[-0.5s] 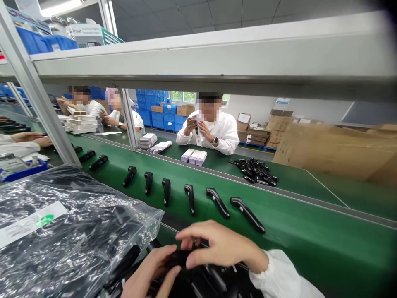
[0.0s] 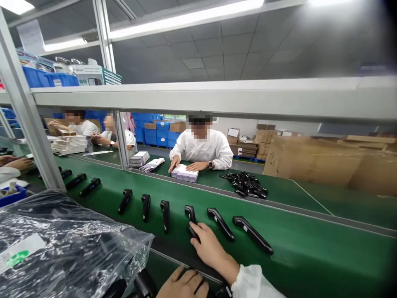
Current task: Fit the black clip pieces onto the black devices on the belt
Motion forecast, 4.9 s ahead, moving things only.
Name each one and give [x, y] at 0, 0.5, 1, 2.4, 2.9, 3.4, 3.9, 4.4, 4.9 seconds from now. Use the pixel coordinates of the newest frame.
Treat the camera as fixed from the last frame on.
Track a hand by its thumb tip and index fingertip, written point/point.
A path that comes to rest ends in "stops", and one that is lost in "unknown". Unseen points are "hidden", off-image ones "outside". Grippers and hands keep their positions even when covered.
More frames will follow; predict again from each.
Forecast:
black handheld device: [192, 219] [198, 215] [324, 263] stops
black handheld device: [146, 206] [146, 206] [146, 206] [146, 206] [191, 219] [195, 219] [243, 240] stops
black handheld device: [125, 200] [125, 200] [125, 200] [125, 200] [125, 200] [125, 200] [125, 200] [125, 200] [201, 233]
black clip piece: hidden hidden hidden hidden hidden [198, 293] [183, 253] [183, 254] [180, 247]
right hand: [194, 239]/[190, 221] [208, 228]/[205, 219] [202, 213]/[193, 219] [184, 238]/[181, 228] [201, 235]/[193, 226] [210, 231]/[204, 222] [195, 228]/[191, 222] [190, 251]/[187, 246] [206, 234]/[207, 236]

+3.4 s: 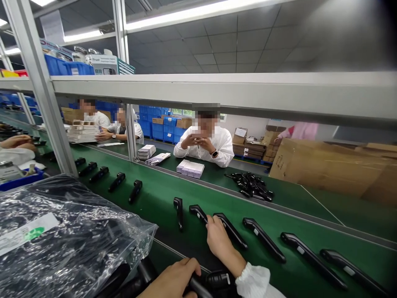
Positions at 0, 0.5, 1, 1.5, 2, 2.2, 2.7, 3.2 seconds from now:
black handheld device: [200, 214] [256, 240] stops
black handheld device: [179, 212] [179, 212] [179, 212] [206, 228] [212, 220] [220, 224] [230, 230] [242, 235]
black clip piece: [200, 286] [186, 246] [187, 247] [184, 239] [183, 238] [185, 232] [186, 240] [198, 244]
left hand: outside/[204, 282] [187, 244]/[187, 234] [191, 251]/[191, 240] [189, 234]/[188, 239] [187, 238]/[186, 236] [186, 232]/[186, 235] [189, 230]/[185, 240] [199, 238]/[195, 244]
right hand: [212, 227]/[206, 218] [199, 223]/[194, 217] [194, 245]/[191, 239] [209, 230]/[210, 232] [218, 239]/[214, 230] [230, 239]/[226, 222] [244, 246]/[236, 229] [258, 256]/[250, 233]

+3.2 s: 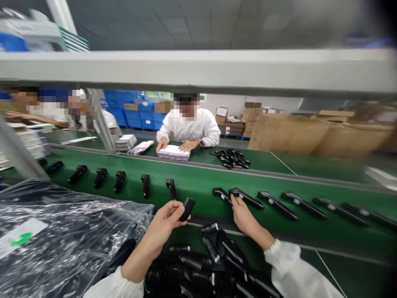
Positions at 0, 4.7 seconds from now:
black handheld device: [222, 196] [297, 198]
left hand: [187, 204]/[185, 210] [205, 223]/[210, 214]
right hand: [235, 209]/[230, 194] [213, 194]/[209, 195]

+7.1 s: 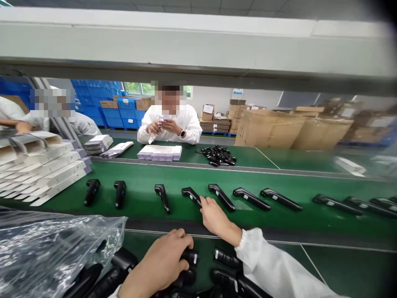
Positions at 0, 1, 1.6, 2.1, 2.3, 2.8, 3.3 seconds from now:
black handheld device: [192, 196] [218, 203] stops
black handheld device: [163, 198] [163, 198] [192, 201] [207, 203] [211, 201] [220, 198] [233, 198]
black clip piece: [189, 257] [192, 228] [203, 208] hidden hidden hidden hidden
black clip piece: hidden hidden [188, 271] [209, 245] [215, 214] hidden hidden
left hand: [183, 266]/[192, 255] [192, 226]/[184, 234] [183, 281]/[191, 266] [203, 250]/[204, 249] [205, 247]/[204, 246] [222, 270]/[237, 262] [225, 261]/[229, 266]
right hand: [204, 209]/[200, 200] [189, 240]/[181, 228] [201, 211]/[200, 210] [208, 253]/[202, 243] [216, 220]/[212, 219] [232, 211]/[224, 199] [244, 199]/[241, 190]

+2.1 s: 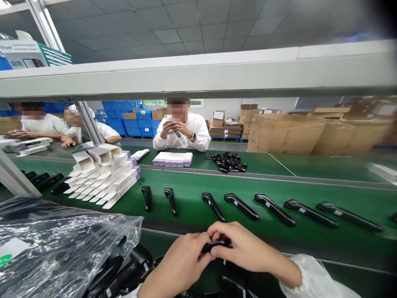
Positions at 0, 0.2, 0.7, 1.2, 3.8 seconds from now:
black handheld device: [213, 206] [218, 204] [228, 202] [241, 203] [296, 211]
black handheld device: [171, 200] [171, 200] [171, 200] [171, 200] [246, 207]
black clip piece: [215, 245] [222, 218] hidden hidden hidden
left hand: [210, 250]/[211, 250] [213, 248]/[211, 247] [230, 273]/[244, 267] [232, 264]/[236, 270] unknown
right hand: [214, 252]/[209, 242] [224, 223]/[220, 223] [241, 217]/[234, 205] [253, 205]/[250, 195] [259, 215]/[255, 215]

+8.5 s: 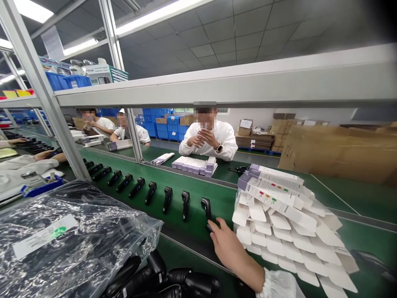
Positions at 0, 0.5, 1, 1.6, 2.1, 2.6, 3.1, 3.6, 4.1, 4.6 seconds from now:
black handheld device: [207, 209] [213, 209] [221, 209] [237, 217] [264, 232] stops
black handheld device: [185, 204] [185, 204] [185, 204] [207, 210] [220, 214] [228, 217] [282, 233] stops
black handheld device: [167, 199] [167, 199] [167, 199] [167, 199] [167, 199] [167, 199] [167, 199] [231, 219] [247, 221] [257, 233]
black clip piece: hidden hidden [248, 255] [216, 216] hidden hidden hidden hidden hidden hidden
black clip piece: hidden hidden hidden hidden hidden [238, 282] [223, 250] hidden hidden hidden
right hand: [215, 231]/[208, 220] [225, 226]/[219, 212] [222, 214]/[219, 209] [221, 210]/[219, 208] [229, 231]/[223, 218] [226, 222]/[225, 214] [227, 253]/[216, 241] [238, 236]/[234, 220] [254, 238]/[252, 231] outside

